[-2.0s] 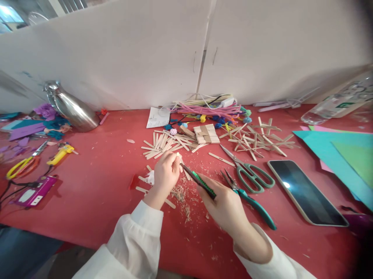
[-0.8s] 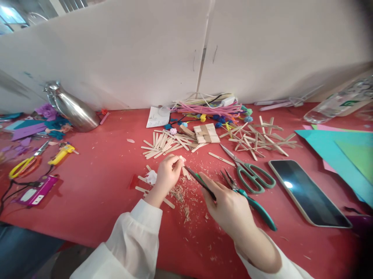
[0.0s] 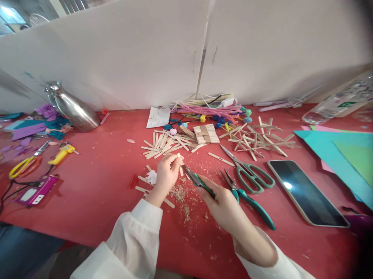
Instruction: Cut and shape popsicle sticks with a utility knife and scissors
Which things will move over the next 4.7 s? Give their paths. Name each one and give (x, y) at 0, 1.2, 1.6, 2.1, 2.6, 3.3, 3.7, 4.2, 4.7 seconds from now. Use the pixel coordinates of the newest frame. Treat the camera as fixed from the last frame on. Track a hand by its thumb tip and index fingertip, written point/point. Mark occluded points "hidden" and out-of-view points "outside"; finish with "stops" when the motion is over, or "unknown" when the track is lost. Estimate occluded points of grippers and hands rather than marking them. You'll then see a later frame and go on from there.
green utility knife: (200, 182) (207, 175) (204, 179) (201, 181) stops
wooden popsicle stick: (180, 157) (187, 153) (183, 156) (181, 159) stops
left hand: (180, 157)/(182, 166) (187, 164)/(184, 165) (184, 158)/(187, 162) stops
right hand: (201, 187)/(195, 178) (205, 181)/(201, 172) (206, 185)/(201, 173) (206, 187)/(200, 175) stops

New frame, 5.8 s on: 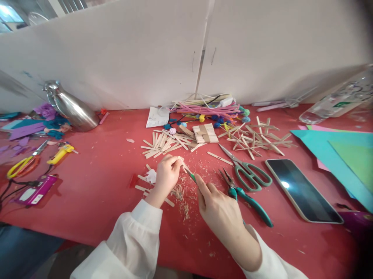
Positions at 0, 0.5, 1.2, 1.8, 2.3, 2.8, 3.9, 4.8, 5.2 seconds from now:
green utility knife: (193, 177) (197, 180) (199, 181) (196, 180) (192, 178) (197, 180) (205, 182) (204, 177) (202, 178)
wooden popsicle stick: (181, 160) (180, 159) (180, 158) (180, 159) (181, 159) (181, 159) (186, 161) (187, 155) (187, 156)

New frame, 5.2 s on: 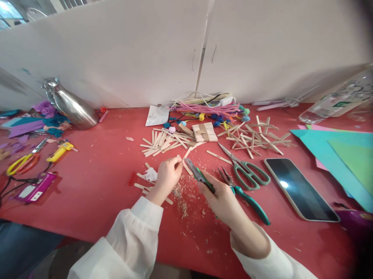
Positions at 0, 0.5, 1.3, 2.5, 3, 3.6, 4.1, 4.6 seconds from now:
right hand: (200, 182)/(195, 173) (205, 187)/(197, 172) (203, 184)/(199, 172) (203, 185)/(200, 172) (207, 187)/(197, 172) (202, 183)/(197, 171) stops

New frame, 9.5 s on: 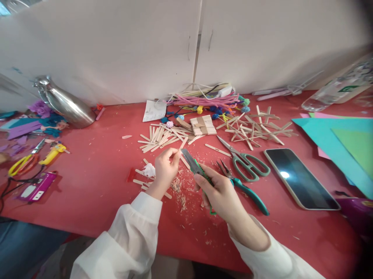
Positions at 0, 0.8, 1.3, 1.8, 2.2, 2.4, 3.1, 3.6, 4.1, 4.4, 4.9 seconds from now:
green utility knife: (199, 170) (198, 171) (213, 160) (205, 166) (204, 168) (204, 168) (206, 165) (200, 168) stops
left hand: (180, 152)/(180, 158) (179, 153)/(180, 157) (177, 150)/(181, 152) (177, 155)/(173, 153) (179, 156)/(175, 157) (179, 151)/(178, 153) (186, 155)/(186, 157) (182, 154)/(180, 157) (182, 154)/(179, 160) (182, 155)/(180, 160) (181, 158)/(181, 163)
right hand: (196, 174)/(190, 167) (196, 176)/(190, 168) (208, 168)/(208, 165) (200, 173)/(201, 175) (199, 173)/(199, 174) (199, 175)/(199, 176) (202, 172)/(201, 170) (200, 175)/(197, 168) (200, 176)/(196, 171) (198, 177)/(195, 176) (199, 178)/(196, 175)

